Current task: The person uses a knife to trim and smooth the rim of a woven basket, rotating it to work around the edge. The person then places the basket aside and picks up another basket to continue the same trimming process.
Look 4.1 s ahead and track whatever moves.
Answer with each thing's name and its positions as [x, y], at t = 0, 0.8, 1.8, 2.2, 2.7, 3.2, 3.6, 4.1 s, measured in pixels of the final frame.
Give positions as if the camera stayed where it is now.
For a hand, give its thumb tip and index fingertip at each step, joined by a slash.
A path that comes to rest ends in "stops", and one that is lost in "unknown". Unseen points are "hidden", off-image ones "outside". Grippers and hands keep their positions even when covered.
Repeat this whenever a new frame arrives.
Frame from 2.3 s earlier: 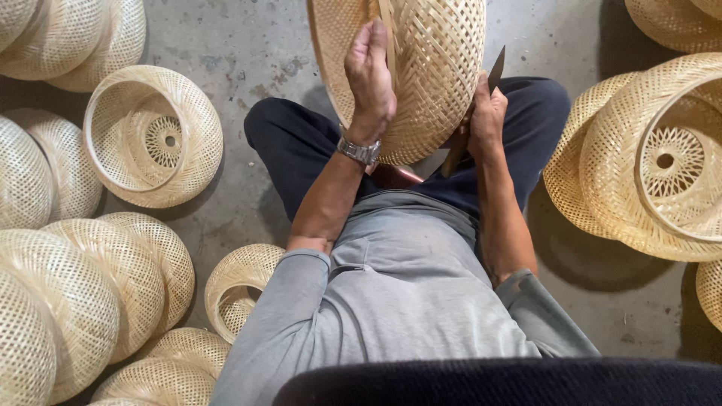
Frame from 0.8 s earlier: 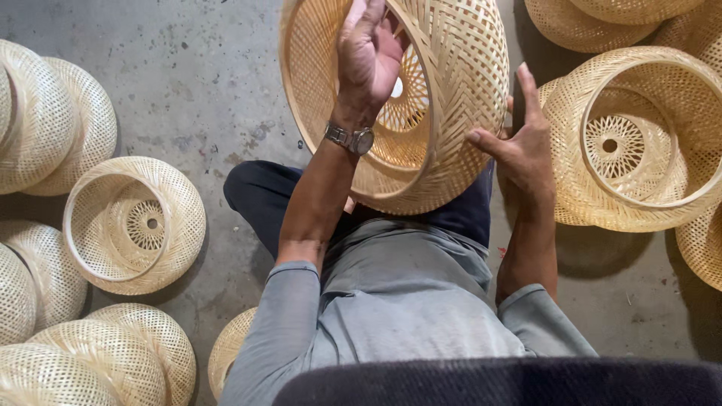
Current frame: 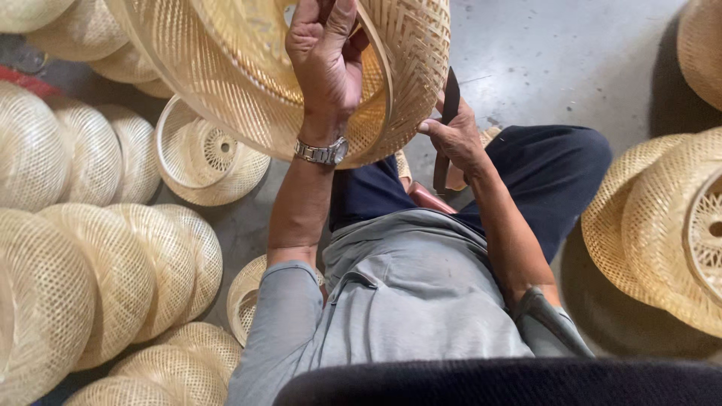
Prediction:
large woven bamboo basket: [288, 51] [229, 81] [262, 56] [266, 60] [290, 57] [265, 65] [274, 68] [291, 72]
knife with wooden handle: [447, 126] hidden hidden [463, 78] [454, 58] [437, 114] [442, 99] [453, 67]
left hand: [344, 5]/outside [323, 58]/[310, 31] outside outside outside outside outside [328, 9]/outside
right hand: [419, 125]/[428, 82] [369, 128]/[414, 27] [448, 121]/[476, 75] [419, 89]/[457, 33] [442, 49]/[459, 8] [420, 117]/[445, 77] [443, 83]/[468, 38] [394, 74]/[387, 5]

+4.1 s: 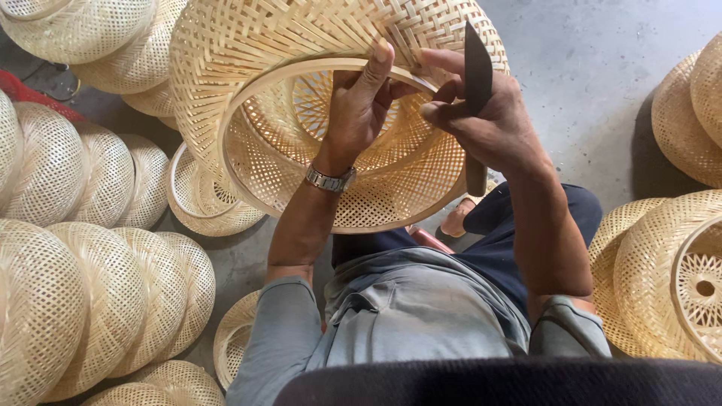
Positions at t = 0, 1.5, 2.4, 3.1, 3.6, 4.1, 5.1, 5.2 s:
large woven bamboo basket: [336, 99] [369, 91] [331, 100] [302, 112] stops
knife with wooden handle: [477, 111] [504, 151] [486, 124] [498, 120] [484, 114] [472, 116] [466, 82] [481, 85]
left hand: [376, 52]/[401, 44] [370, 23]/[381, 19] [352, 57]/[367, 50] [337, 66]/[341, 58] [331, 78]/[340, 69] [331, 82]/[332, 65] [319, 79]/[326, 62] [314, 76]/[322, 66]
right hand: [426, 111]/[427, 55] [484, 136]/[495, 133] [447, 116]/[456, 74] [447, 95]/[464, 102] [423, 94]/[446, 101] [420, 88]/[441, 99] [438, 76]/[448, 90] [443, 65]/[453, 90]

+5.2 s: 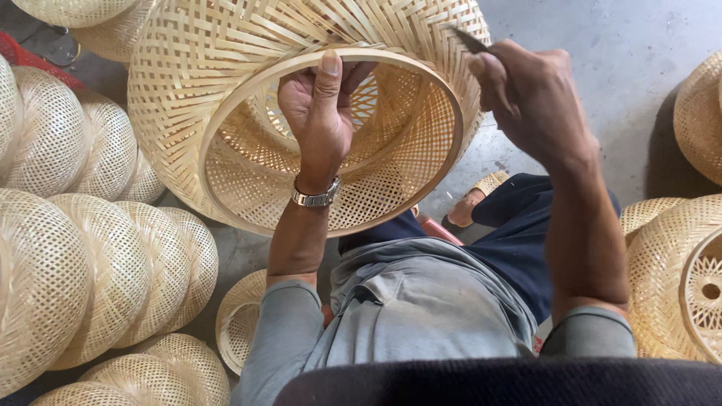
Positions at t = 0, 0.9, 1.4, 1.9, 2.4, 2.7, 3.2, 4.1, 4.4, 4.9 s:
large woven bamboo basket: [308, 99] [333, 94] [363, 87] [329, 93] [303, 96] [285, 104] [275, 112] stops
knife with wooden handle: [508, 74] [507, 66] [498, 113] [491, 150] [486, 136] [450, 133] [441, 125] [455, 112] [462, 119] [438, 122]
left hand: [328, 59]/[336, 47] [313, 84]/[326, 61] [324, 8]/outside [333, 25]/[338, 19] [265, 31]/[269, 30] [218, 40]/[212, 20] [220, 83]/[213, 69] [236, 93]/[241, 93] [237, 90]/[241, 89] [244, 101]/[241, 97]
right hand: [468, 52]/[475, 79] [453, 92]/[516, 4] [479, 117]/[556, 64] [445, 158]/[505, 105] [480, 132]/[488, 81] [438, 121]/[438, 90] [396, 101]/[418, 37] [410, 76]/[429, 78] [418, 88]/[437, 101] [393, 124]/[385, 85]

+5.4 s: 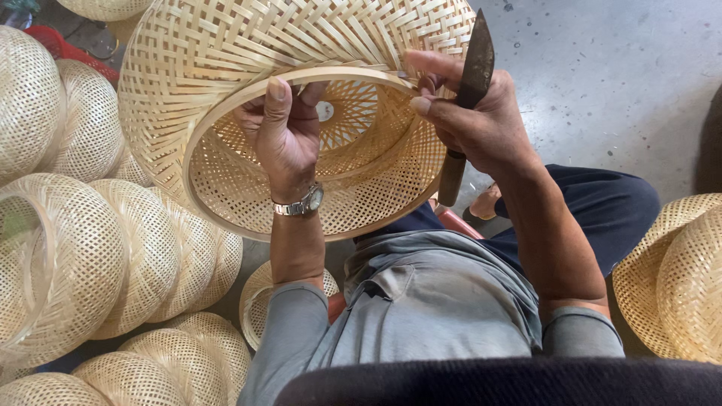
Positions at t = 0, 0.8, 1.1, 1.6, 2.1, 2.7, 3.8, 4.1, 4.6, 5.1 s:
large woven bamboo basket: [299, 104] [304, 102] [301, 103] [299, 103] [297, 98] [296, 98] [300, 102] [321, 100] [338, 83] [305, 76]
knife with wooden handle: [465, 108] [479, 130] [472, 125] [467, 126] [466, 111] [454, 110] [467, 94] [483, 90] [495, 87] [507, 97]
left hand: [276, 85]/[272, 77] [267, 78]/[258, 69] [267, 79]/[257, 74] [263, 79]/[257, 72] [238, 53]/[225, 39] [246, 59]/[239, 51] [288, 58]/[285, 46] [336, 66]/[330, 53] [281, 12]/[279, 2] [283, 7]/outside
right hand: [420, 107]/[412, 59] [439, 123]/[435, 82] [433, 117]/[430, 69] [429, 118]/[422, 64] [414, 119]/[413, 57] [411, 110]/[406, 43] [417, 96]/[450, 38] [424, 77]/[443, 61] [464, 75]/[487, 66] [484, 93]/[482, 82]

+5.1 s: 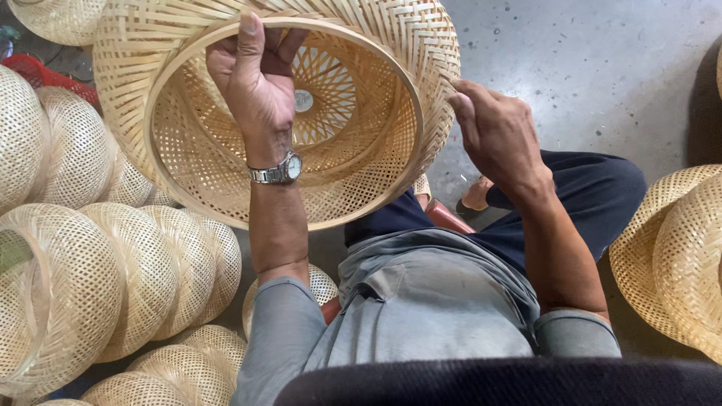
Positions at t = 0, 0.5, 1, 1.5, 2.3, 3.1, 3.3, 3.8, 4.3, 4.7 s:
large woven bamboo basket: [276, 90] [281, 102] [283, 107] [279, 110] [280, 108] [276, 113] [277, 115] [283, 112] stops
knife with wooden handle: [476, 95] [488, 104] [479, 107] [449, 89] [441, 76] [437, 96] [438, 103] [461, 152] [431, 162] [432, 161]
left hand: [248, 26]/[249, 9] [242, 29]/[238, 8] [246, 38]/[243, 23] [257, 45]/[255, 26] [237, 54]/[240, 46] [362, 65]/[346, 48] [365, 65]/[355, 53] [363, 66]/[345, 49] [369, 65]/[358, 52] [363, 68]/[360, 57]
right hand: [452, 93]/[451, 82] [424, 73]/[447, 88] [420, 72]/[441, 89] [420, 68]/[433, 89] [420, 57]/[428, 96] [400, 87]/[419, 109] [404, 100]/[420, 113] [424, 138]/[404, 113] [387, 158]/[387, 85] [389, 159]/[384, 85]

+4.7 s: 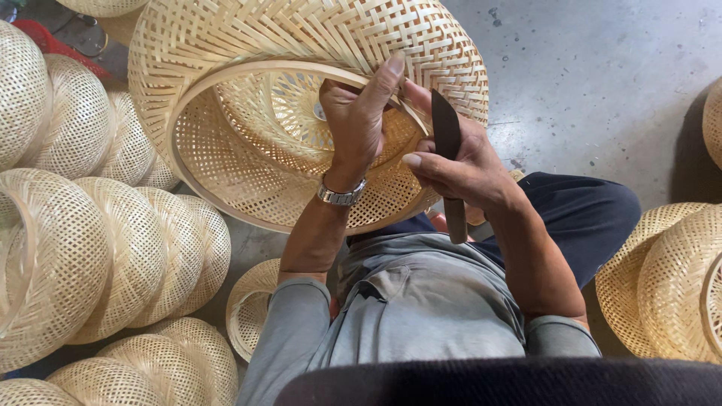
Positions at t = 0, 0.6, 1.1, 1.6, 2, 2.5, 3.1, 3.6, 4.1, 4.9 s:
large woven bamboo basket: [308, 101] [312, 103] [311, 105] [342, 89] [311, 74] [308, 74] [308, 77] [318, 78] [351, 76] [318, 77]
knife with wooden handle: [450, 165] [499, 133] [485, 130] [500, 117] [510, 108] [474, 80] [485, 81] [495, 82] [515, 81] [516, 120]
left hand: [392, 67]/[389, 55] [366, 68]/[372, 56] [363, 82]/[370, 84] outside [308, 5]/outside [320, 20]/[333, 14] [328, 26]/[336, 17] [352, 27]/[359, 25] [243, 17]/outside [296, 2]/[316, 0]
right hand: [409, 159]/[410, 86] [450, 125]/[461, 92] [426, 142]/[480, 60] [461, 127]/[516, 43] [470, 110]/[494, 70] [442, 77]/[483, 36] [444, 82]/[478, 39] [435, 109]/[505, 30] [459, 98]/[544, 19] [465, 133]/[523, 81]

